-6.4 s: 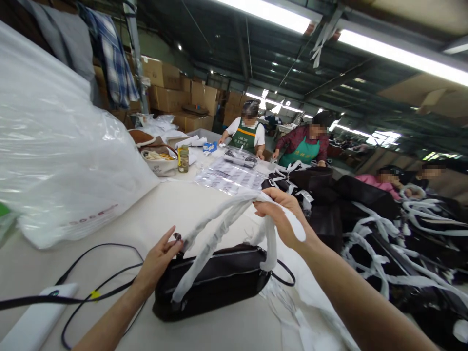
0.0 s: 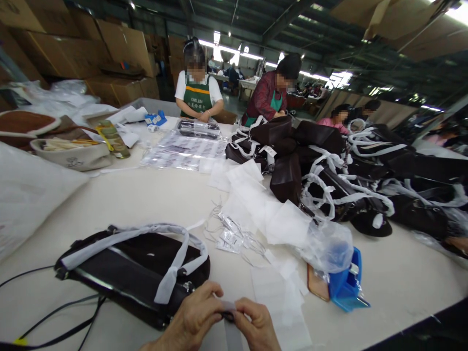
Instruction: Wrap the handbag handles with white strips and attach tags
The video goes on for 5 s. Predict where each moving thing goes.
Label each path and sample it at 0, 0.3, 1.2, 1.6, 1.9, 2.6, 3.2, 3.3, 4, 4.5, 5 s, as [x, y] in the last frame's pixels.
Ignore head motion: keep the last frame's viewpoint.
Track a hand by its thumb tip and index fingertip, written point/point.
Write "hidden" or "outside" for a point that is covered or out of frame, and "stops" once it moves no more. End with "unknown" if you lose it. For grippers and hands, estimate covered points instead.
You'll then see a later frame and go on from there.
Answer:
dark handbag with white-wrapped handles: [135, 271] [134, 269] [134, 271] [135, 269] [135, 268] [137, 272] [134, 277] [136, 275] [137, 284] [140, 292] [144, 289]
white wrapping strip: [233, 324] [244, 339] [228, 316] [232, 320] [229, 318] [212, 315] [203, 306] [205, 303] [204, 332] [209, 334] [215, 324]
left hand: [217, 310]/[225, 315] [220, 311]/[224, 318] [217, 305]/[217, 323] [213, 311]/[216, 313] [203, 305]/[203, 316] [179, 322]/[189, 285] [182, 320]/[196, 286] [181, 324]/[192, 291] [201, 335]/[212, 320] [200, 312]/[208, 311] [200, 308]/[208, 310]
right hand: [228, 313]/[225, 324] [235, 323]/[244, 332] [234, 319]/[231, 324] [228, 323]/[228, 324] [225, 322]/[226, 319] [212, 315]/[211, 318] [205, 304]/[202, 305] [205, 305]/[202, 304] [193, 327]/[203, 321] [200, 315]/[201, 312] [200, 311]/[203, 308]

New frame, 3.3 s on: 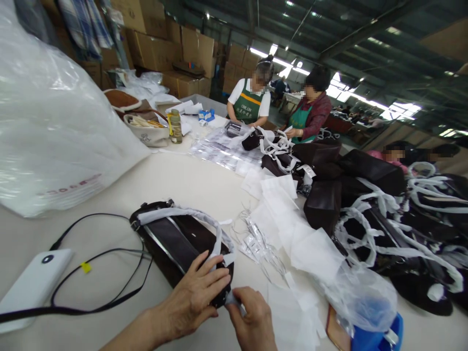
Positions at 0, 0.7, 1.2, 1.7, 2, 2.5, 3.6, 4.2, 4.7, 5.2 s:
dark handbag with white-wrapped handles: [183, 249] [181, 256] [186, 264] [190, 264] [190, 263] [191, 261] [186, 265] [167, 262] [164, 268] [167, 268]
white wrapping strip: [234, 299] [235, 326] [242, 328] [247, 321] [244, 325] [234, 322] [227, 338] [177, 333] outside outside
left hand: [213, 309]/[230, 283] [234, 329]/[238, 319] [234, 306]/[237, 308] [234, 302]/[237, 307] [231, 301]/[235, 309] [227, 309]/[231, 307] [224, 308]/[226, 318] [174, 335]/[175, 338] [178, 335]/[176, 340] [178, 331]/[183, 335]
right hand: [233, 301]/[231, 299] [223, 317]/[232, 315] [234, 309]/[233, 306] [233, 304]/[234, 303] [233, 303]/[233, 305] [231, 305]/[230, 313] [218, 311]/[228, 312] [187, 331]/[189, 327] [180, 341]/[189, 338] [182, 336]/[191, 336]

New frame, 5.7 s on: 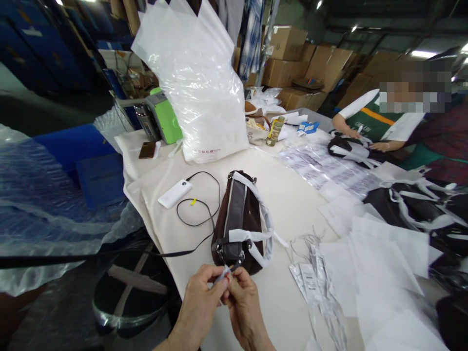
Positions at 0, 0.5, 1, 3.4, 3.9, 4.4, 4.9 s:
white wrapping strip: [220, 281] [215, 299] [212, 296] hidden hidden [223, 273] [221, 276]

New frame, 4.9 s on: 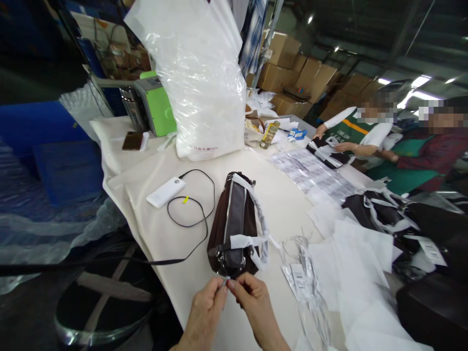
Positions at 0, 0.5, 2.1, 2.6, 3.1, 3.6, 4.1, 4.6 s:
right hand: [229, 280]/[236, 296] [226, 278]/[233, 290] [215, 293]/[206, 281] unknown

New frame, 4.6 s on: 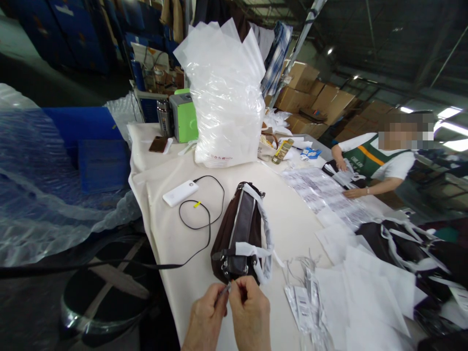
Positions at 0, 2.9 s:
dark handbag with white-wrapped handles: [239, 234] [304, 201]
left hand: [226, 289]/[228, 292] [318, 157]/[321, 172]

